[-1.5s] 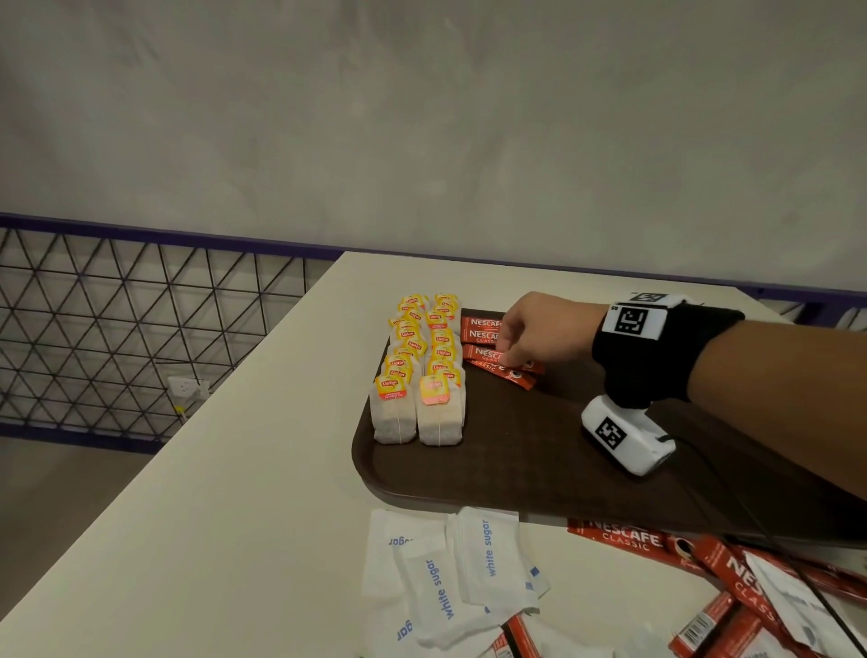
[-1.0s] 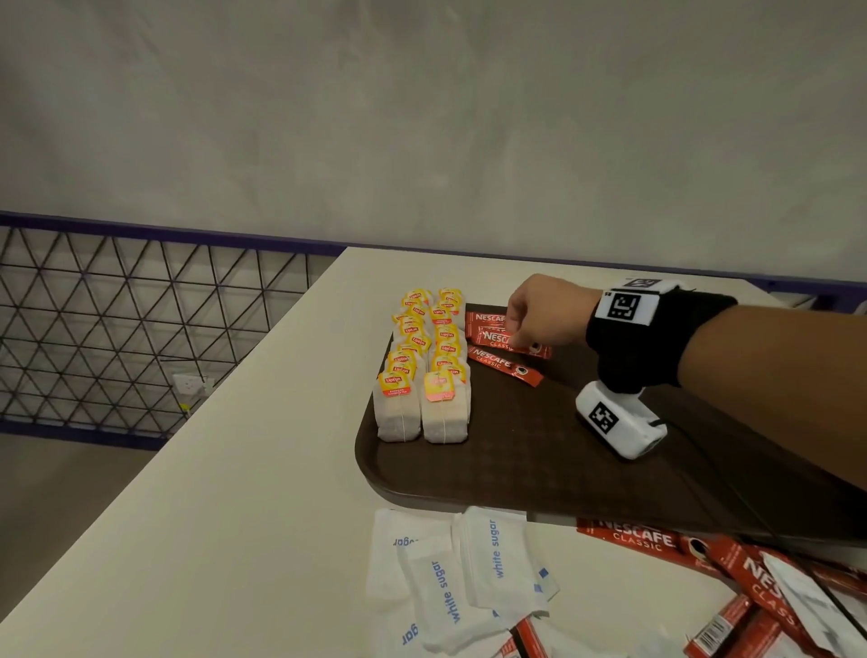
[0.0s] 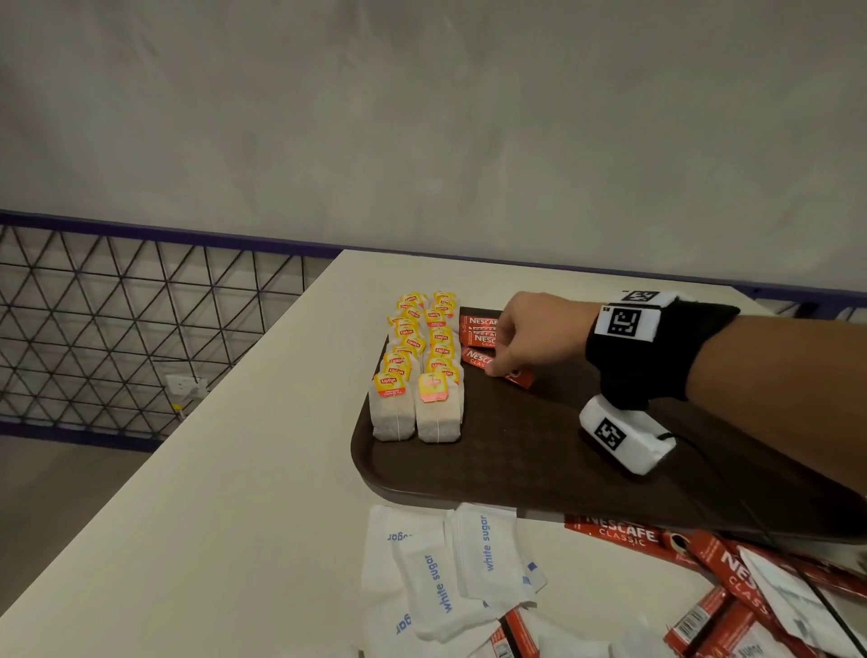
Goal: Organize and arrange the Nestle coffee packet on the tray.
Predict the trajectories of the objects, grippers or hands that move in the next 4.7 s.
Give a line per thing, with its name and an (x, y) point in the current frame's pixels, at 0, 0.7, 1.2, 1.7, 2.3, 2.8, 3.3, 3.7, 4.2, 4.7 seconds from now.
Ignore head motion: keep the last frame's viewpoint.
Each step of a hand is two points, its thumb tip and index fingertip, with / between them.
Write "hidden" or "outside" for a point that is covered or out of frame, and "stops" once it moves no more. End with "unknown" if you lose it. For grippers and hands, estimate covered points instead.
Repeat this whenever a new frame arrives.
red Nescafe coffee packet: (630, 536) (630, 536) (630, 536) (610, 526) (598, 539) (621, 531) (635, 574) (667, 560) (562, 575) (586, 545)

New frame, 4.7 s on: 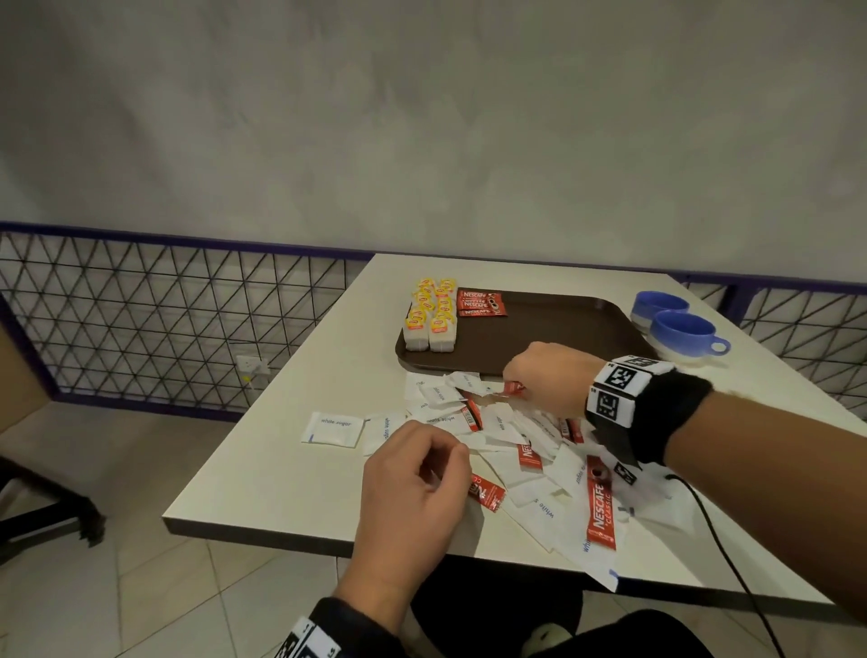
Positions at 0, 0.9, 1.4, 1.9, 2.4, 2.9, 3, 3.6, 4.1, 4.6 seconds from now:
red Nescafe coffee packet: (513, 388) (434, 409) (434, 420) (441, 423) (468, 349) hidden hidden hidden hidden hidden
left hand: (461, 447)/(468, 462) (416, 413)/(423, 415) (406, 412)/(425, 423) (401, 415)/(418, 411) (384, 420)/(389, 413) unknown
right hand: (523, 388)/(514, 393) (424, 410)/(422, 403) (408, 432)/(421, 439) (452, 425)/(436, 415) (477, 352)/(484, 354) unknown

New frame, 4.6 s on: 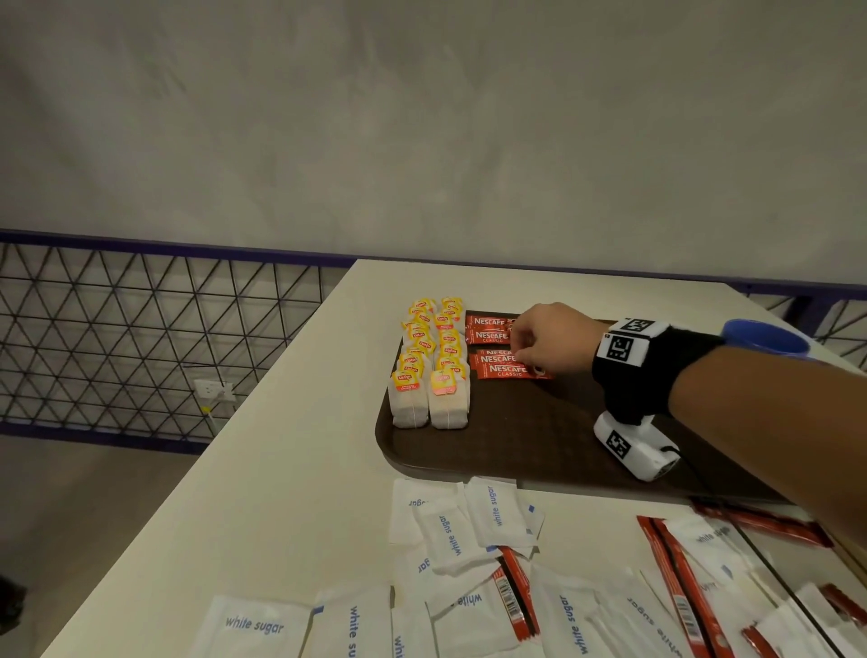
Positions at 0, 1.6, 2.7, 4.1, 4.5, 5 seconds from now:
red Nescafe coffee packet: (515, 593) (515, 593) (515, 593) outside outside outside

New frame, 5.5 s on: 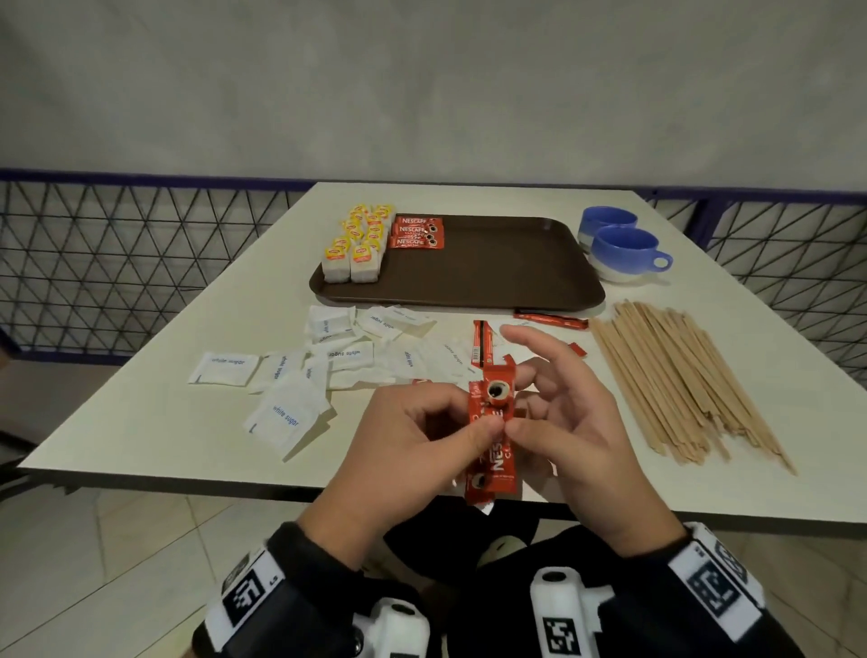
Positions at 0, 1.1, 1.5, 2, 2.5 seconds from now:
red Nescafe coffee packet: (499, 427) (473, 373) (462, 376) (456, 381) (428, 319)
red Nescafe coffee packet: (478, 441) (446, 361) (460, 361) (478, 361) (452, 313)
left hand: (503, 419)/(486, 434) (464, 384)/(462, 372) (450, 376)/(456, 366) (452, 382)/(453, 368) (359, 373)/(341, 324)
right hand: (508, 422)/(502, 337) (489, 392)/(496, 378) (485, 402)/(486, 380) (483, 397)/(475, 380) (443, 335)/(444, 332)

